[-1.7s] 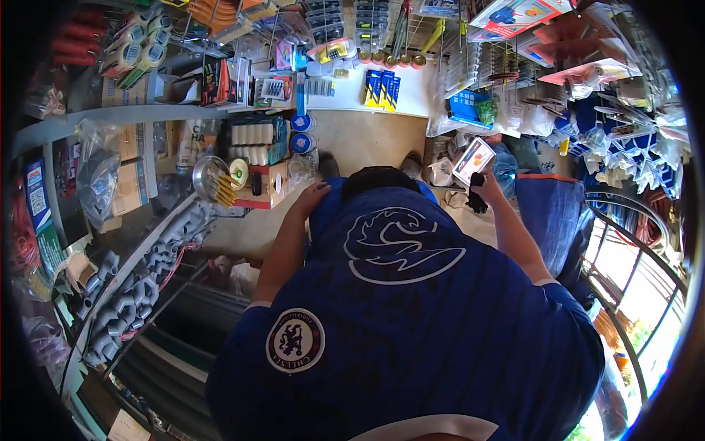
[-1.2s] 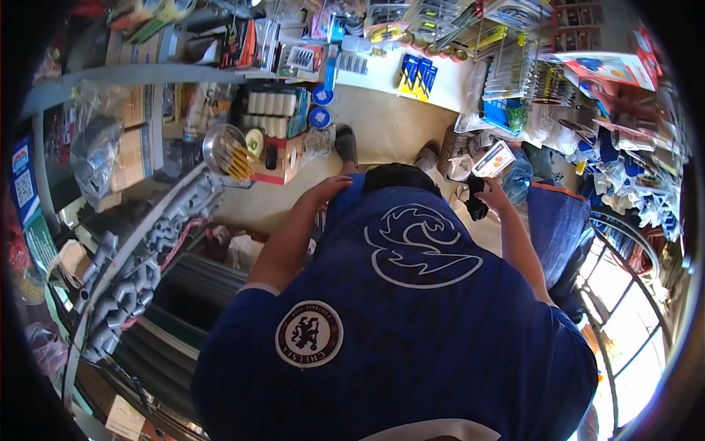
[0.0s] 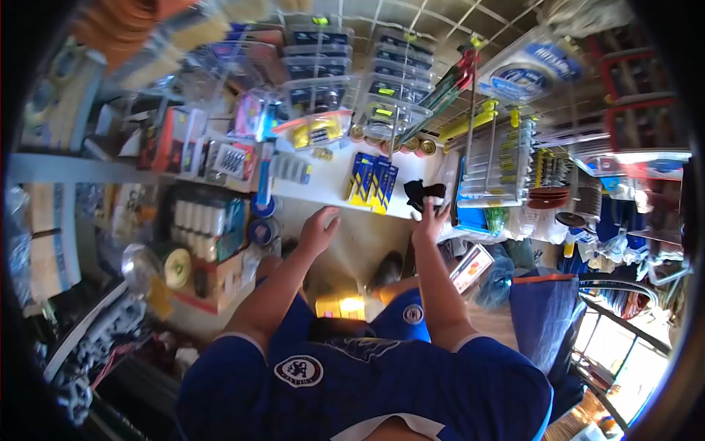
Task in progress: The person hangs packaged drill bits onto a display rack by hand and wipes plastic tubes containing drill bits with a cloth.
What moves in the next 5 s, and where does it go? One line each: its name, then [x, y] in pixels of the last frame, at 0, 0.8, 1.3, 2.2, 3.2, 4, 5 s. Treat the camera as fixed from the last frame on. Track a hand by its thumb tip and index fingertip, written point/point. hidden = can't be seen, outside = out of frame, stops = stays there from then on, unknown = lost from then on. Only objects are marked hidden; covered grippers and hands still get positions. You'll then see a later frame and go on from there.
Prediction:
stack of blue-yellow drill bit packs: [371, 182] [371, 182] [366, 190] [369, 187] [363, 193] [365, 198] [360, 207]
left hand: [337, 221]/[335, 211] [357, 206]/[347, 189] [352, 207]/[341, 194] [357, 191]/[363, 184] [362, 205]/[363, 200] [361, 210]/[362, 205] [362, 221]/[359, 212]
right hand: [425, 199]/[438, 200] [378, 210]/[396, 201] [379, 209]/[387, 203] [373, 202]/[385, 197] [368, 208]/[378, 204] [370, 212]/[371, 208] [365, 225]/[370, 219]

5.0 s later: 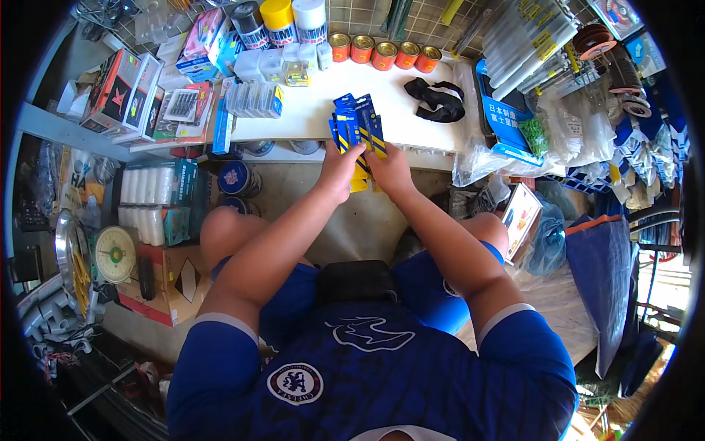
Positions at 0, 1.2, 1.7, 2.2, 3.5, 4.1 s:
stack of blue-yellow drill bit packs: [357, 132] [361, 43] [380, 40] [368, 66] stops
left hand: [361, 142]/[356, 134] [358, 66]/[353, 53] [376, 53]/[381, 45] [391, 71]/[347, 40] [376, 73]/[357, 58] [368, 70]/[355, 64]
right hand: [368, 152]/[374, 148] [386, 76]/[389, 64] [383, 63]/[399, 42] [370, 89]/[378, 67] [374, 97]/[380, 70] [375, 86]/[377, 77]

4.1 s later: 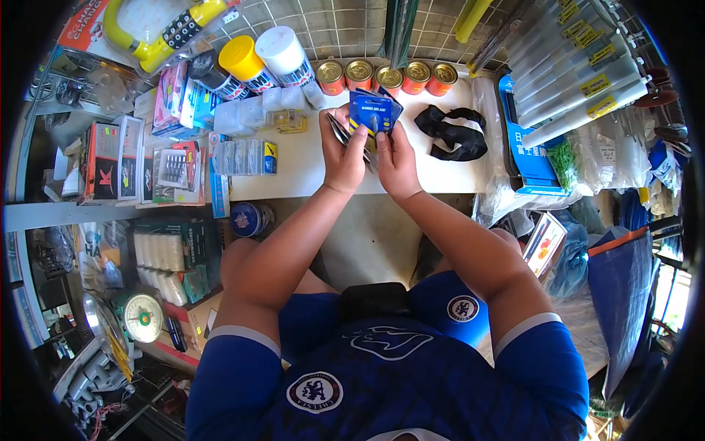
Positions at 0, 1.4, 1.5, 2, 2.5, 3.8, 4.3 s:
stack of blue-yellow drill bit packs: [367, 119] [360, 126] [345, 117] [304, 150] [263, 224] [280, 198] [279, 202]
left hand: [365, 127]/[348, 119] [389, 138]/[358, 117] [373, 126]/[354, 114] [340, 151]/[313, 131] [242, 209]/[260, 190] [264, 185]/[281, 168] [265, 191]/[284, 174]
right hand: [378, 137]/[379, 123] [368, 150]/[377, 125] [362, 156]/[371, 125] [372, 189]/[366, 167] unknown

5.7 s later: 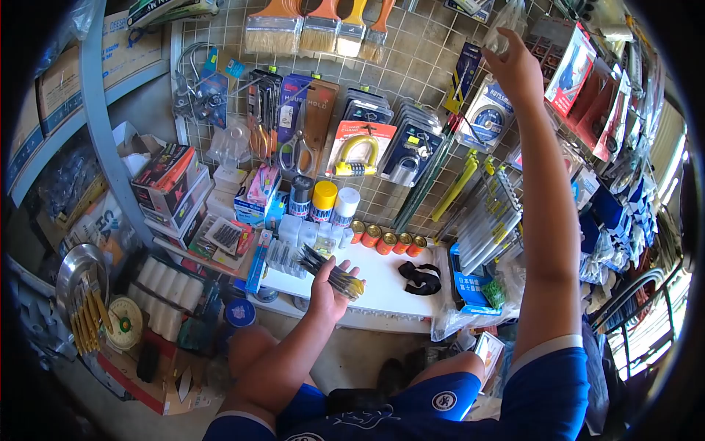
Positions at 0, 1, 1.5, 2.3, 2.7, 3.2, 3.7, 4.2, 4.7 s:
stack of blue-yellow drill bit packs: [332, 273] [331, 271] [338, 278] [341, 280] [339, 279] [338, 274] [337, 284] [344, 288] [340, 291]
blue-yellow drill bit pack: hidden [338, 261] [364, 257] [480, 80] [454, 74] hidden hidden hidden [452, 77]
left hand: [332, 261]/[337, 260] [348, 269]/[345, 263] [351, 271]/[350, 263] [347, 273]/[345, 272] [344, 269]/[342, 269] [341, 263]/[346, 260] [342, 273]/[350, 264] [352, 277]/[358, 265] [344, 279]/[350, 269]
right hand: [488, 49]/[497, 41] [369, 296]/[360, 271] [381, 280]/[377, 261] [487, 92]/[484, 80] [460, 91]/[457, 74] [442, 142]/[446, 122] [372, 304]/[367, 284] [377, 303]/[374, 289] [434, 246]/[442, 224]

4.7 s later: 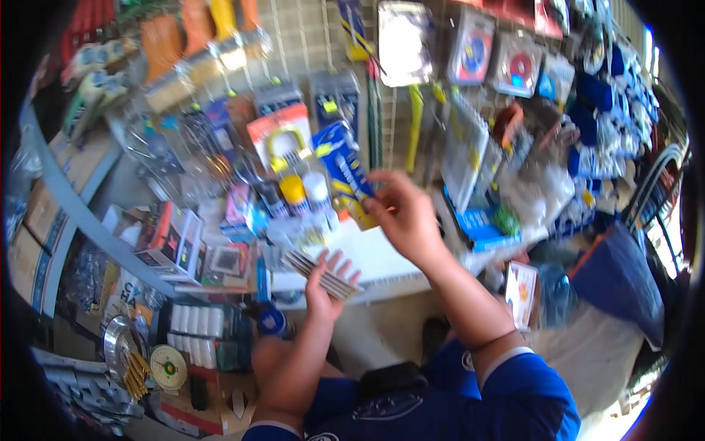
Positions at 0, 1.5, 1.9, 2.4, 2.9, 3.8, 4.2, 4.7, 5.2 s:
stack of blue-yellow drill bit packs: [323, 276] [316, 273] [312, 271] [311, 265] [313, 265] [312, 266] [313, 270] [333, 270] [331, 269]
blue-yellow drill bit pack: [347, 175] [348, 22] [326, 24] [352, 27] stops
blue-yellow drill bit pack: hidden hidden hidden hidden hidden hidden hidden [355, 256] [386, 50]
left hand: [320, 263]/[327, 250] [311, 258]/[322, 250] [305, 256]/[316, 250] [306, 251]/[315, 246] [310, 251]/[318, 246] [308, 251]/[315, 245] [317, 254]/[318, 246] [340, 256]/[340, 247] [336, 256]/[335, 251]
right hand: [373, 204]/[371, 179] [360, 31]/[358, 18] outside outside outside outside [339, 281]/[328, 261] [377, 263]/[364, 243] [398, 80]/[389, 65]

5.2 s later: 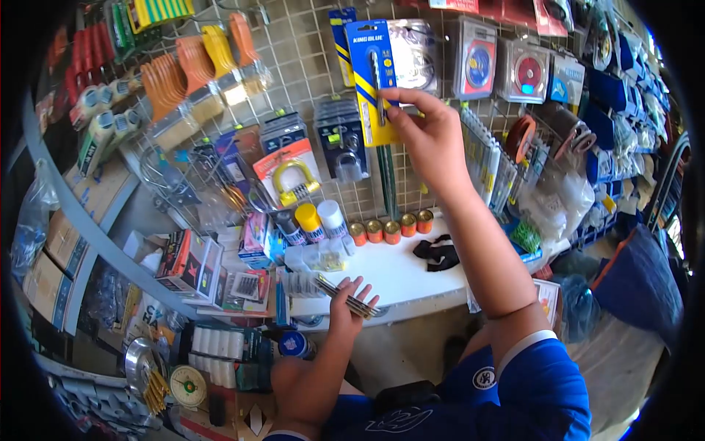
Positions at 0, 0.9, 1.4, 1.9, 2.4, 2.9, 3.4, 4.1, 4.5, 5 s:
stack of blue-yellow drill bit packs: [346, 298] [343, 297] [334, 296] [338, 299] [337, 298] [341, 298] [338, 299] [332, 298] stops
blue-yellow drill bit pack: [373, 83] [340, 49] hidden hidden hidden [336, 51] hidden hidden hidden hidden
blue-yellow drill bit pack: hidden hidden hidden hidden [348, 219] [357, 28] [342, 52] stops
left hand: [350, 285]/[350, 279] [346, 283]/[346, 276] [334, 283]/[339, 274] [343, 285]/[346, 271] [335, 283]/[344, 277] [340, 283]/[345, 279] [336, 284]/[343, 278] [333, 282]/[337, 279] stops
right hand: [393, 111]/[382, 95] [356, 55]/[350, 45] [359, 229]/[351, 214] [374, 318]/[362, 299] [385, 240]/[381, 231] [379, 53]/[370, 45] [353, 63]/[370, 67] [328, 16]/[357, 7] [344, 12]/[349, 5] [343, 11]/[344, 9]

